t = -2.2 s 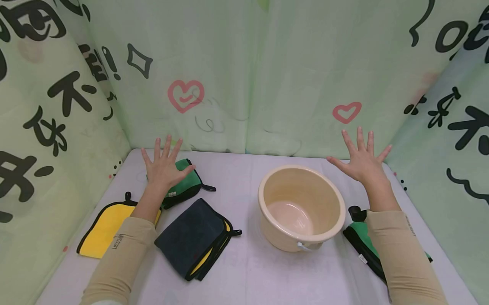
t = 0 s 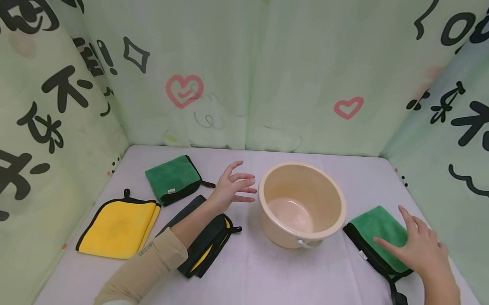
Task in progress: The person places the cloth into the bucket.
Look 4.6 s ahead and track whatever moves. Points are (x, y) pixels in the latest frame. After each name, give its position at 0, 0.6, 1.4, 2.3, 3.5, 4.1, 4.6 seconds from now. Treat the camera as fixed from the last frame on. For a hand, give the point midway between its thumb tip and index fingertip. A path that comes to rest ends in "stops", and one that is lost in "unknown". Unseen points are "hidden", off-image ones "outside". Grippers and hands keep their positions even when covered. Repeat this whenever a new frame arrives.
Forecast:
green cloth with black trim: (380, 239) (380, 239) (383, 237) (384, 232) (360, 182) (316, 187) (305, 190)
left hand: (255, 169) (264, 175) (266, 179) (268, 181) stops
right hand: (392, 219) (388, 237) (382, 242) (391, 239) (372, 187) (335, 194) (319, 198)

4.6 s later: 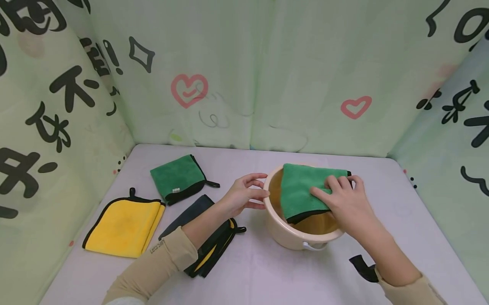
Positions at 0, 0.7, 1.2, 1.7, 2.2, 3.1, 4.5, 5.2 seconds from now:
green cloth with black trim: (311, 192) (297, 192) (295, 195) (293, 197) (292, 200) (292, 202) (296, 204) (296, 204)
right hand: (324, 200) (305, 201) (301, 201) (296, 207) (294, 209) (297, 214) (355, 182) (348, 192)

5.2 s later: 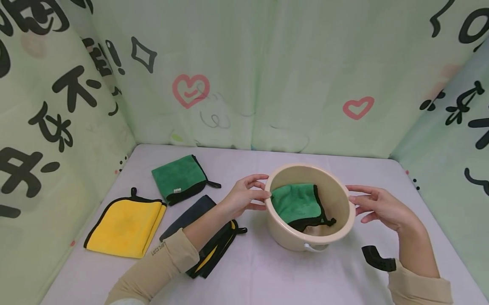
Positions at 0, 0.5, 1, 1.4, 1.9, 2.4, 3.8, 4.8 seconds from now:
dark gray and yellow cloth: (202, 237) (202, 237) (202, 237) (202, 237) (202, 237) (202, 235) (209, 226) (224, 172)
left hand: (276, 184) (268, 190) (231, 214) (212, 230) (195, 238) (201, 238) (205, 226) (217, 173)

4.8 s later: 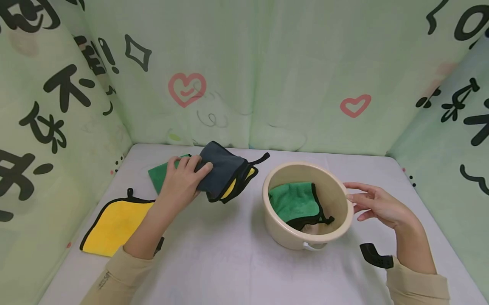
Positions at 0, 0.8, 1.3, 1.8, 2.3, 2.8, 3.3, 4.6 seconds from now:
dark gray and yellow cloth: (222, 172) (285, 177) (307, 192) (311, 200) (308, 204) (307, 205) (306, 206) (302, 205)
left hand: (214, 173) (274, 173) (302, 184) (314, 193) (313, 198) (309, 203) (307, 206) (236, 185)

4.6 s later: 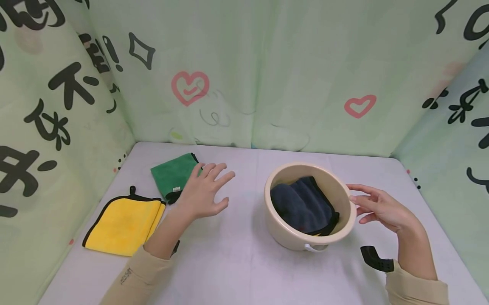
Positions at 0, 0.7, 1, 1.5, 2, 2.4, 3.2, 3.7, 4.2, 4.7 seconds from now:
yellow cloth with black trim: (125, 225) (125, 225) (125, 225) (125, 225) (125, 225) (127, 225) (133, 222) (135, 219) (132, 214) (141, 198)
left hand: (238, 185) (177, 198) (161, 207) (140, 225) (135, 230) (134, 230) (137, 227) (136, 222) (133, 214) (137, 203)

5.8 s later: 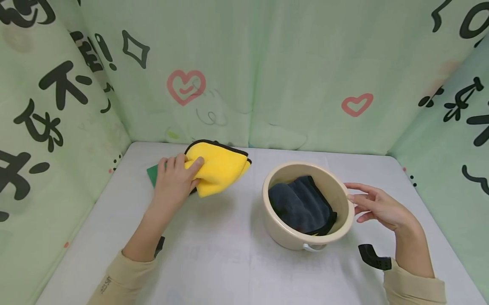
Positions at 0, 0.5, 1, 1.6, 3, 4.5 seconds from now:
yellow cloth with black trim: (215, 167) (256, 166) (294, 185) (313, 202) (310, 208) (306, 206)
left hand: (209, 171) (247, 169) (285, 181) (307, 192) (311, 207) (249, 161)

